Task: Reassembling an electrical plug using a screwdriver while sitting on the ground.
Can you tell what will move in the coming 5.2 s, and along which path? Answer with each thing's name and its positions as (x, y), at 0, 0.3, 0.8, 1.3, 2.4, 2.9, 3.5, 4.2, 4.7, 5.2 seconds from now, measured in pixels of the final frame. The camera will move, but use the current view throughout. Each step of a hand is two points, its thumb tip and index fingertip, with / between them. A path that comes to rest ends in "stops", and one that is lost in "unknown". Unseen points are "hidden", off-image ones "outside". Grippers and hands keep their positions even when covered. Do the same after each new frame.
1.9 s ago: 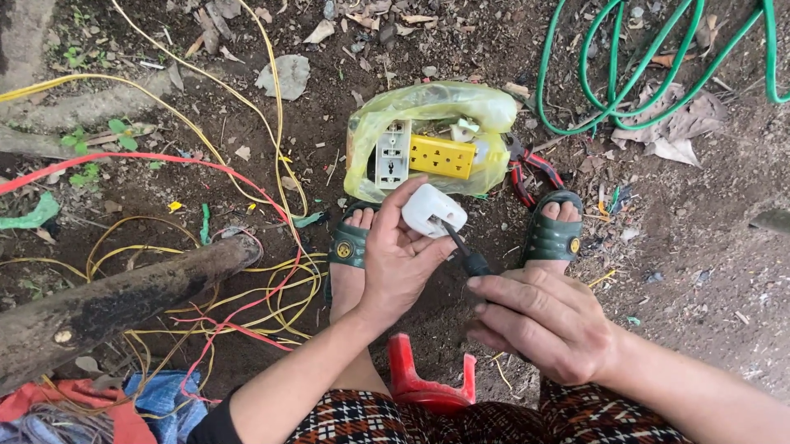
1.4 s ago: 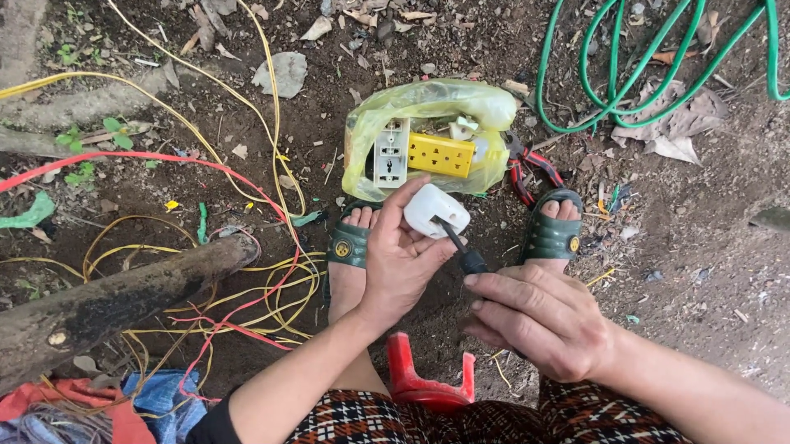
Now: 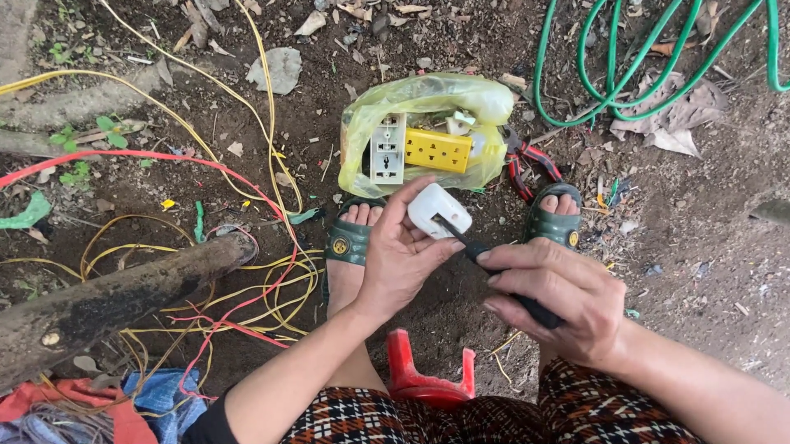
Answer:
black-handled screwdriver: (500, 274) (500, 279) (498, 277) (500, 276) (499, 281) (486, 278) (481, 278) (481, 276) (484, 278) (490, 276)
left hand: (454, 253)/(430, 181) (457, 253)/(435, 182) (458, 258)/(439, 185) stops
right hand: (484, 299)/(498, 283) (491, 309)/(503, 295) (487, 308)/(499, 293) (490, 302)/(500, 291) (490, 313)/(504, 299) (473, 311)/(488, 300) (470, 311)/(486, 302) (469, 314)/(486, 305) (476, 316)/(489, 303) (480, 308)/(493, 297)

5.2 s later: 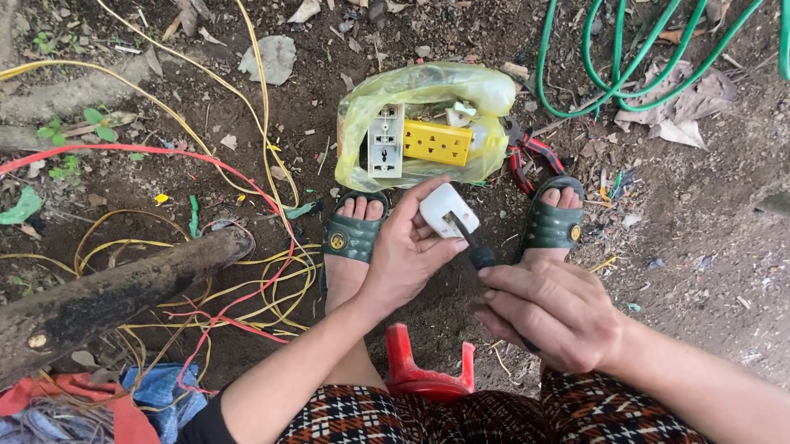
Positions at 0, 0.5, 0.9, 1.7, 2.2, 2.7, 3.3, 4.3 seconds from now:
left hand: (456, 252)/(444, 180) (444, 241)/(441, 179) (445, 245)/(446, 182) stops

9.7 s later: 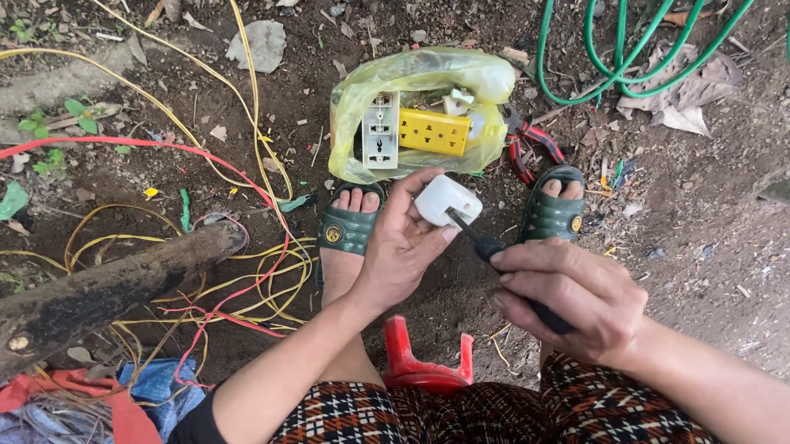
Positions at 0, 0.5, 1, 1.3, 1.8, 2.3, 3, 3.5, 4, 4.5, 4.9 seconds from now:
white electrical plug: (448, 203) (450, 203) (448, 205) (447, 204) (447, 204) (447, 206) (503, 243) (446, 203) (462, 216) (457, 211) (447, 210)
black-handled screwdriver: (504, 266) (498, 265) (493, 264) (491, 264) (507, 268) (501, 265) (513, 272) (533, 259) (522, 276) (534, 241) (543, 216)
left hand: (452, 236)/(439, 173) (453, 237)/(442, 167) (451, 238)/(442, 170) (452, 237)/(442, 169) (449, 237)/(440, 170) (449, 239)/(440, 171) (487, 251)/(517, 234) (446, 225)/(440, 174) (461, 243)/(458, 181) (458, 246)/(449, 181) (454, 238)/(439, 182)
right hand: (498, 291)/(509, 282) (489, 299)/(501, 290) (480, 298)/(490, 291) (481, 300)/(492, 291) (498, 301)/(513, 287) (493, 292)/(507, 285) (495, 239)/(481, 212) (512, 229)/(511, 207) (496, 256)/(488, 249) (482, 227)/(469, 225) (467, 218)/(464, 216)

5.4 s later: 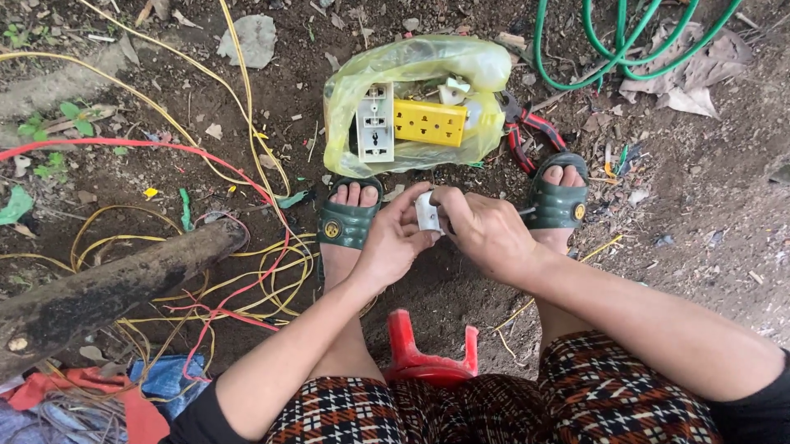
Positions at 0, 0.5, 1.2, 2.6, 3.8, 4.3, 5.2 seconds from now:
white electrical plug: (428, 212) (434, 212) (434, 188) (476, 217) (455, 201) (447, 206) (447, 220)
black-handled screwdriver: (522, 213) (536, 222) (554, 242) (504, 263) hidden (570, 218) (563, 227)
left hand: (440, 235)/(427, 182) (445, 235)/(435, 177) (433, 220)/(419, 157) (476, 243)/(492, 229) (458, 237)/(434, 162) (448, 240)/(440, 178) (446, 247)/(451, 194)
right hand: (444, 215)/(443, 207) (463, 223)/(441, 192) (506, 246)/(524, 218) (476, 226)/(466, 224) (474, 207)/(473, 209) (459, 216)/(467, 218) (458, 229)/(464, 220)

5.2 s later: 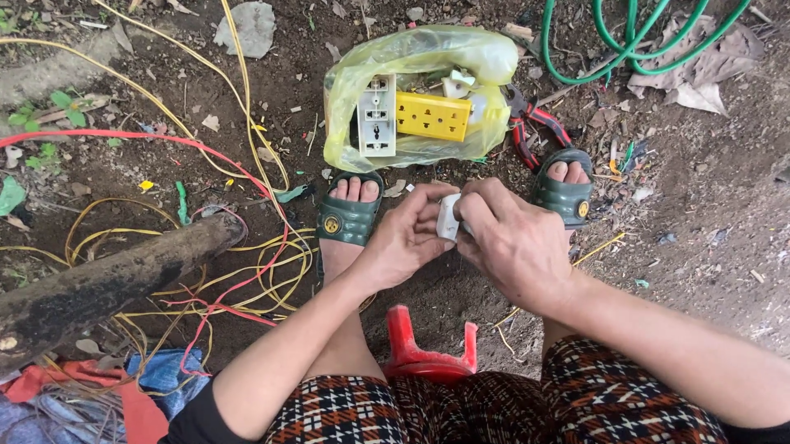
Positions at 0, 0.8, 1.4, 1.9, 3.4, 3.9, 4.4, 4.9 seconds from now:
white electrical plug: (451, 217) (464, 246) (462, 245) (460, 224) (436, 194) (436, 190) (433, 190) (429, 192)
black-handled screwdriver: (570, 227) (496, 227) (502, 225) (546, 233) (485, 245) (472, 244) (476, 247) (474, 253)
left hand: (449, 245)/(455, 190) (446, 265)/(470, 220) (446, 261)/(467, 213) (446, 254)/(462, 194) (440, 231)/(415, 174) (444, 229)/(427, 154) (451, 220)/(421, 155) (451, 219)/(411, 162)
right hand: (463, 227)/(469, 218) (471, 256)/(473, 237) (472, 250)/(470, 230) (529, 228)/(511, 216) (481, 271)/(484, 252) (478, 274)/(480, 271) (489, 275)/(484, 270) (491, 277)/(484, 276)

